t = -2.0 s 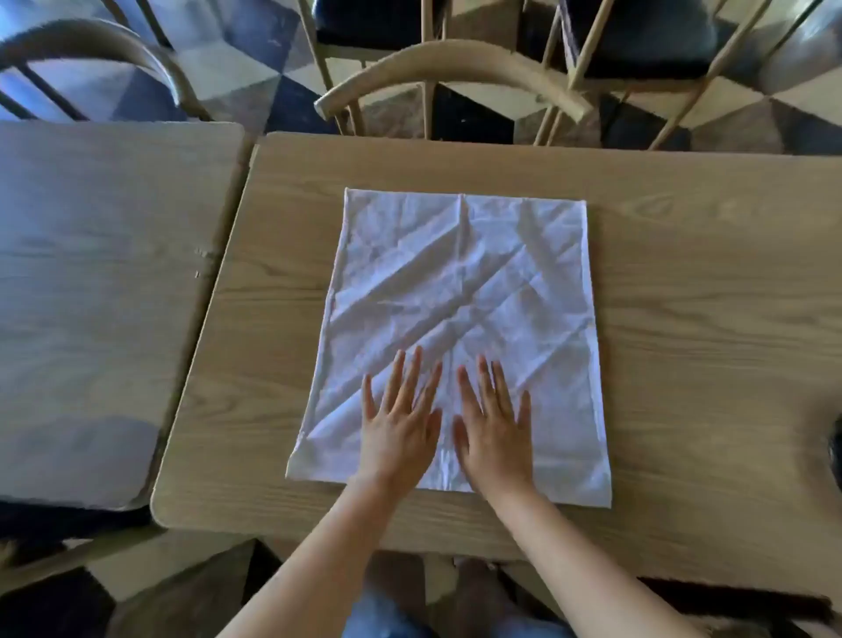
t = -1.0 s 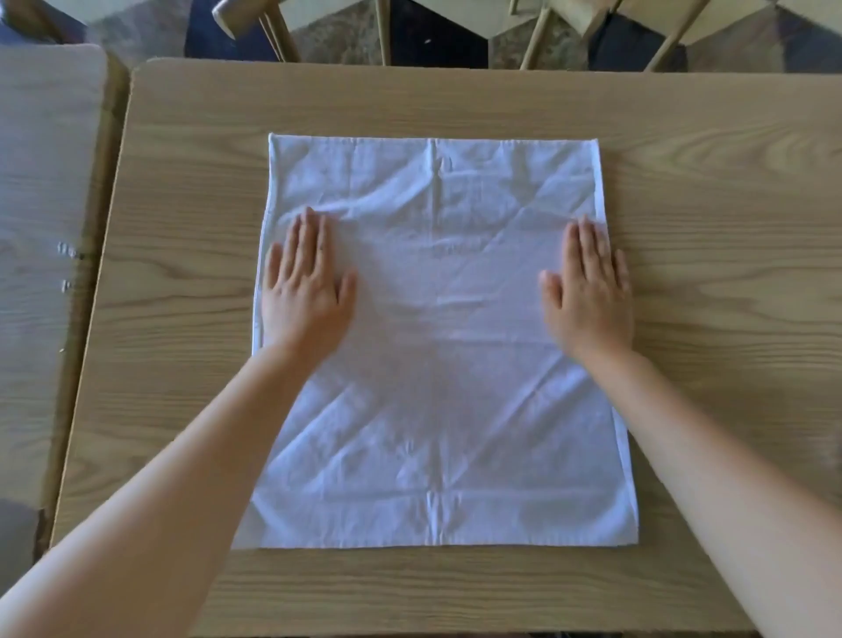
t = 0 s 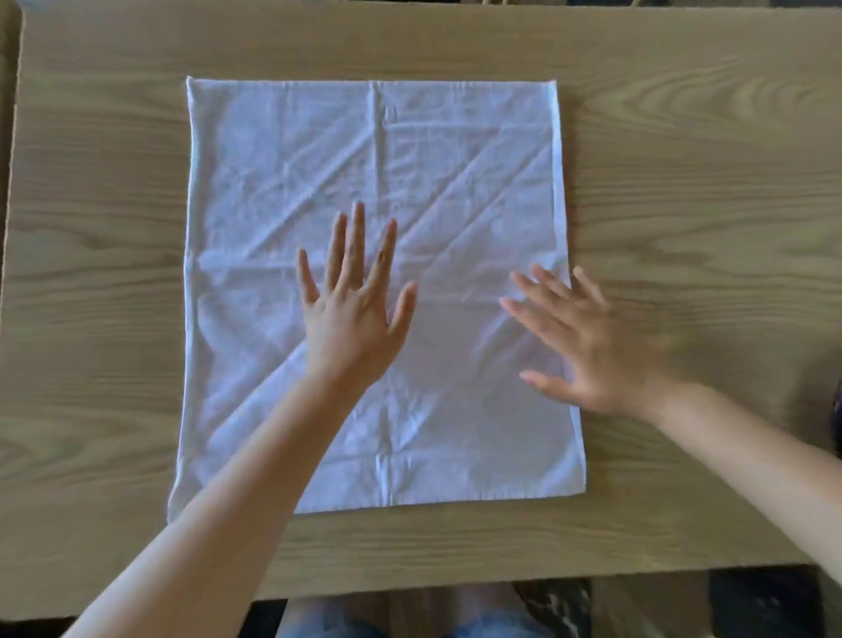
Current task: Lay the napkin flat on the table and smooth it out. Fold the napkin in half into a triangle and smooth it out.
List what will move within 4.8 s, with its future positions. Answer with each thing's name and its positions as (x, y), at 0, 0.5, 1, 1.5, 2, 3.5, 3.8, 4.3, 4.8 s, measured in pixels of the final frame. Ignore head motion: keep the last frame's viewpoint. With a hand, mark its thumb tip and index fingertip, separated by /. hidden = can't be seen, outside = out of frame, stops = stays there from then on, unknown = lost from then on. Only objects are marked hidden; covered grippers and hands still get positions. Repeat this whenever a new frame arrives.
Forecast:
white cloth napkin: (380, 289) (378, 294) (358, 290) (312, 241) (330, 245) (328, 220) (319, 228) (332, 226) (330, 252)
left hand: (411, 284)/(390, 224) (533, 494)/(499, 416) (374, 403)/(373, 390) (201, 257)/(207, 263) (185, 234)/(181, 231) (324, 300)/(314, 249) (254, 402)/(239, 347) (303, 241)/(283, 177) (267, 151)/(238, 85)
right hand: (516, 367)/(504, 294) (584, 461)/(564, 448) (476, 282)/(472, 283) (246, 112)/(253, 115) (227, 113)/(232, 117) (333, 250)/(341, 190) (319, 257)/(335, 190) (333, 226)/(346, 163) (498, 134)/(526, 81)

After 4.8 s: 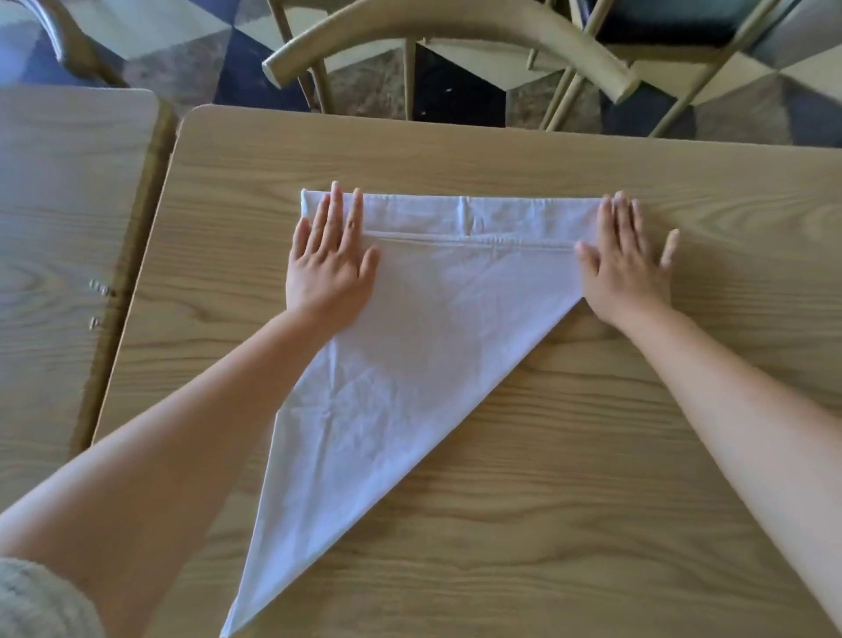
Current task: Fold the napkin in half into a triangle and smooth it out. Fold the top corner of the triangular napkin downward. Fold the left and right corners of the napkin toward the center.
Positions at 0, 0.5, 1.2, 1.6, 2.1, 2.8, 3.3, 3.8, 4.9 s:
white cloth napkin: (408, 335) (404, 327) (404, 352) (412, 350) (406, 351) (424, 441) (464, 514) (454, 513) (395, 504)
left hand: (370, 246)/(355, 191) (376, 241)/(370, 161) (331, 254)/(343, 251) (462, 237)/(457, 184) (389, 269)/(367, 213) (436, 349)/(431, 280) (493, 424)/(507, 349) (498, 425)/(481, 357) (484, 412)/(455, 345)
right hand: (581, 243)/(607, 200) (565, 243)/(578, 180) (634, 274)/(603, 253) (522, 197)/(512, 162) (566, 239)/(589, 194) (659, 429)/(702, 395) (704, 618)/(749, 576) outside/(723, 585) (487, 361)/(474, 371)

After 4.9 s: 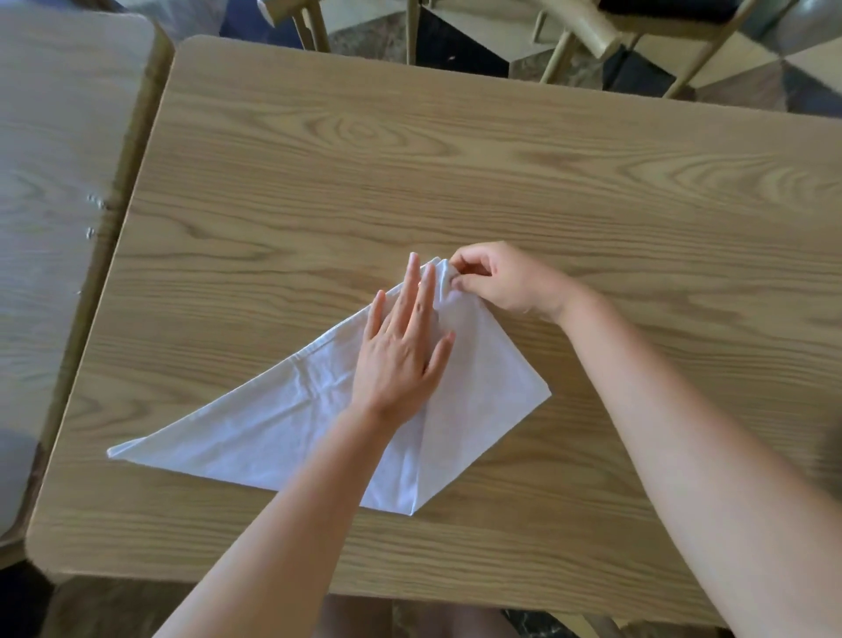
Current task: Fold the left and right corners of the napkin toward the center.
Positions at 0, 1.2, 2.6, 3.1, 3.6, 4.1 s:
white cloth napkin: (362, 401) (385, 411) (373, 395) (373, 401) (397, 389) (415, 383)
left hand: (447, 327)/(423, 261) (434, 322)/(446, 277) (229, 440)/(211, 384) (142, 459)/(151, 444) (319, 400)/(345, 417) (353, 355)/(363, 322)
right hand: (454, 283)/(441, 291) (446, 352)/(467, 305) (412, 443)/(433, 385) (408, 442)/(437, 384) (314, 440)/(330, 404) (418, 276)/(420, 282)

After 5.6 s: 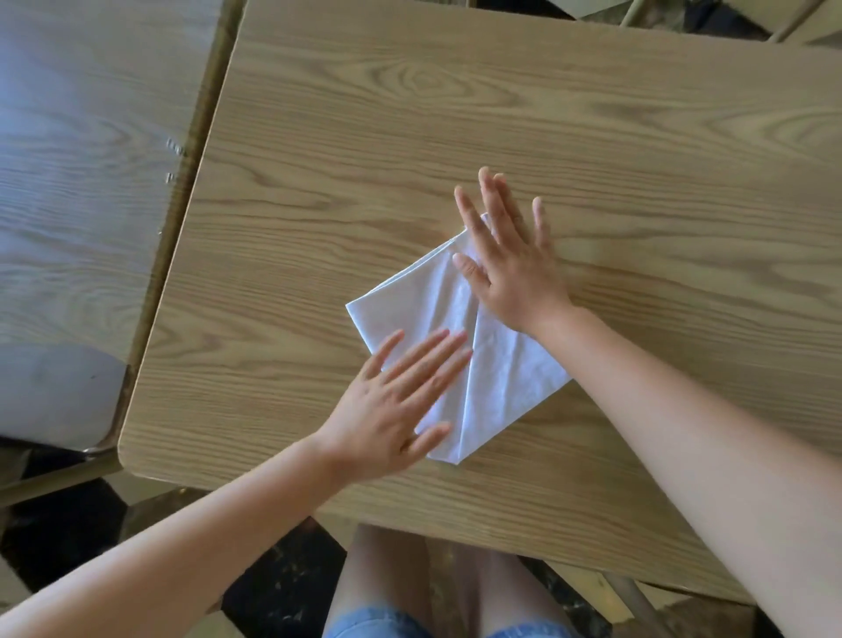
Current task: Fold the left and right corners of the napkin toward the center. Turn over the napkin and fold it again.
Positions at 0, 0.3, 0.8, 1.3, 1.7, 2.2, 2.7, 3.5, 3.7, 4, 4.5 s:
white cloth napkin: (463, 335) (473, 338) (479, 315) (538, 242) (517, 267) (519, 348) (519, 363) (521, 361) (527, 350) (530, 314) (521, 311)
left hand: (455, 414)/(463, 345) (423, 278)/(415, 248) (420, 257)/(418, 252) (415, 288)/(439, 262) (496, 341)/(504, 270) (513, 470)/(517, 364) (457, 453)/(485, 403) (442, 392)/(454, 394) (452, 370)/(458, 363) (456, 315)/(464, 305) (453, 290)/(458, 281)
right hand: (457, 252)/(462, 188) (536, 274)/(544, 255) (544, 257)/(547, 254) (621, 322)/(608, 284) (523, 319)/(539, 253) (513, 429)/(535, 343) (552, 475)/(551, 419) (589, 418)/(570, 425) (586, 403)/(582, 397) (593, 333)/(601, 323) (590, 312)/(591, 318)

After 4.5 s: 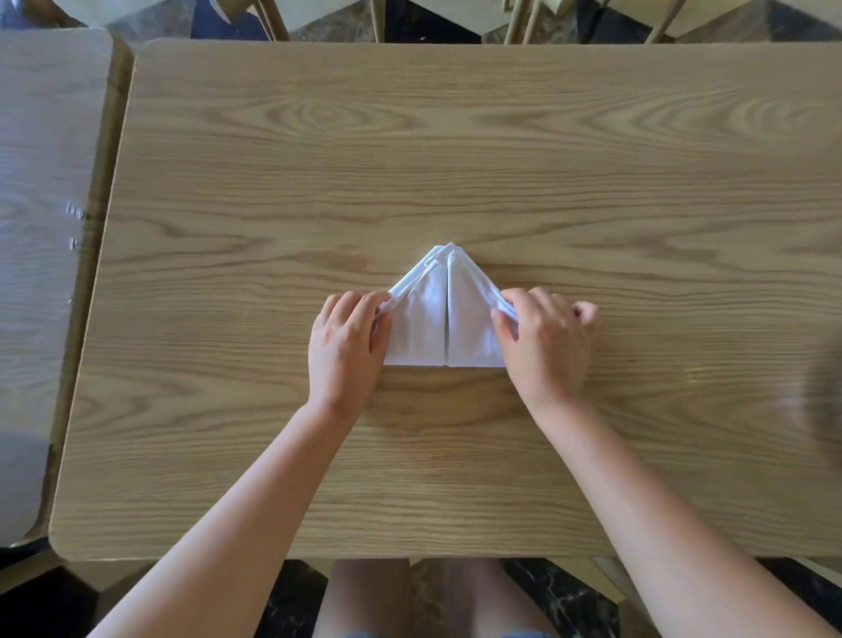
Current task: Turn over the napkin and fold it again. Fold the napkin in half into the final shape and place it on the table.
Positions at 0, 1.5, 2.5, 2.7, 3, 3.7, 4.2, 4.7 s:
white cloth napkin: (446, 318) (444, 318) (440, 320) (437, 316) (406, 308) (407, 318) (395, 323) (407, 326)
left hand: (378, 310)/(382, 300) (391, 336)/(410, 290) (453, 270)/(441, 282) (449, 269)/(438, 279) (458, 267)/(439, 271) (444, 268)/(427, 257) (374, 340)/(382, 295) (376, 350)/(387, 309)
right hand: (511, 309)/(512, 315) (491, 343)/(497, 289) (516, 355)/(529, 352) (504, 345)/(514, 344) (391, 339)/(378, 334) (346, 352)/(343, 344) (399, 290)/(398, 247) (399, 347)/(395, 272)

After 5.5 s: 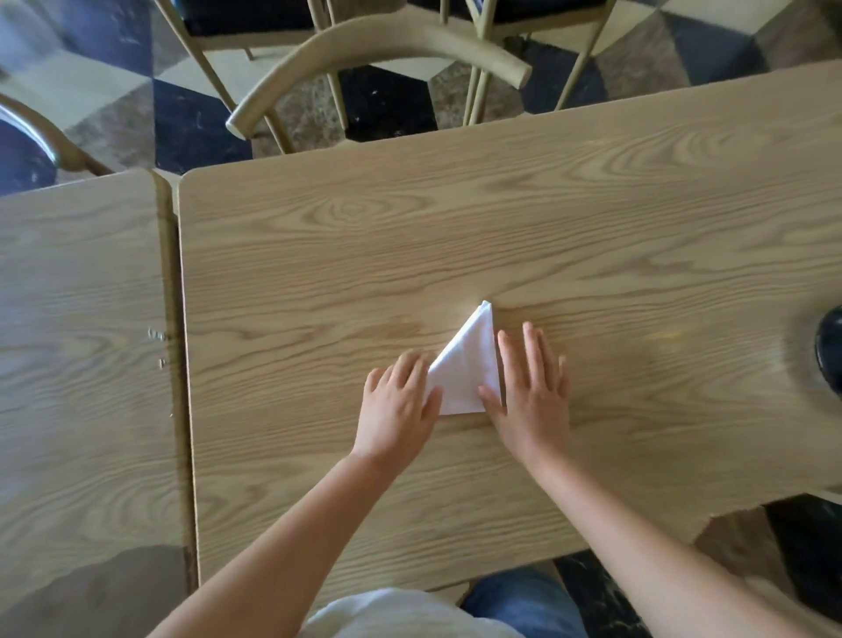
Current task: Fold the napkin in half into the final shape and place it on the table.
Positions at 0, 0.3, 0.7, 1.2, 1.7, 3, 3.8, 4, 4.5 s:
white cloth napkin: (467, 372) (468, 373) (464, 381) (519, 405) (732, 557) outside outside outside outside
left hand: (433, 387)/(431, 359) (441, 361)/(444, 356) (449, 380)/(456, 360) (506, 402)/(508, 381) (713, 548)/(713, 523) outside outside outside outside
right hand: (480, 385)/(507, 340) (486, 390)/(498, 388) (494, 381)/(503, 378) (559, 411)/(570, 411) (792, 573)/(810, 596) outside outside outside outside

